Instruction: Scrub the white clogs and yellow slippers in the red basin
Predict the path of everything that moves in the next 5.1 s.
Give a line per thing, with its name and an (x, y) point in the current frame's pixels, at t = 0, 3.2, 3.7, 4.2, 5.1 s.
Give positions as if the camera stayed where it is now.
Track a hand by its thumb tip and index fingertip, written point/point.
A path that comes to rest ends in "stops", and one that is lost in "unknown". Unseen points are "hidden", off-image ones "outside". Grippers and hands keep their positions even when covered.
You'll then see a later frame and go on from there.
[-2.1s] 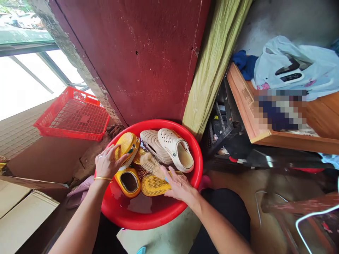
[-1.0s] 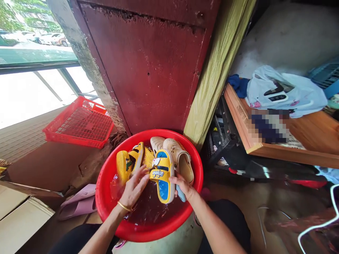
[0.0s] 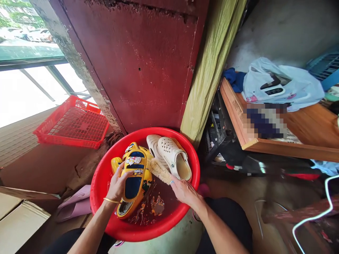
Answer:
scrub brush with blue handle: (162, 171) (151, 160) (160, 166) (153, 161) (143, 172)
yellow slipper with blue insole: (135, 175) hidden (144, 179) (141, 168) (133, 167)
right hand: (170, 185)/(166, 175) (158, 180)/(158, 168) (167, 183)/(162, 171) (161, 182)/(158, 168) (160, 195)/(152, 180)

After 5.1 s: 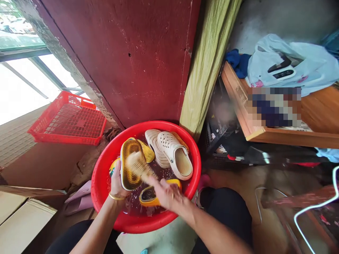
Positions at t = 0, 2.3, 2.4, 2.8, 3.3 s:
yellow slipper with blue insole: (131, 164) (124, 176) stops
yellow slipper with green cartoon: (157, 194) hidden hidden (143, 179) (146, 176)
right hand: (161, 189)/(152, 175) (160, 188)/(154, 174) (161, 184)/(156, 170) (163, 187)/(155, 173) (162, 186)/(153, 172)

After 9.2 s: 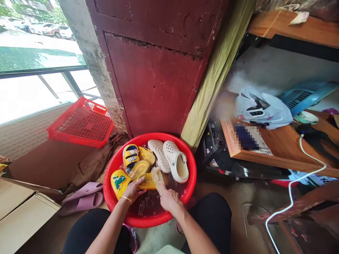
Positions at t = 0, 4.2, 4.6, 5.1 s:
scrub brush with blue handle: (158, 179) (170, 172) (153, 172) (151, 174)
white clog: (176, 161) (147, 176) (153, 178) (154, 179)
yellow slipper with green cartoon: (149, 181) (181, 164) stops
left hand: (145, 179)/(144, 178) (139, 189)/(140, 176) (150, 195)/(145, 178) unknown
right hand: (162, 198)/(160, 185) (174, 180)/(175, 172) (168, 182)/(164, 171) (169, 185)/(163, 173)

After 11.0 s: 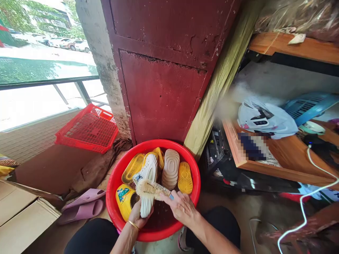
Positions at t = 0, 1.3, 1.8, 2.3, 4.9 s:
scrub brush with blue handle: (151, 190) (158, 177) (171, 179) (162, 179) (190, 172)
right hand: (173, 202)/(160, 192) (175, 198)/(164, 185) (184, 196)/(175, 185) (170, 199)/(165, 186) (192, 184)/(190, 177)

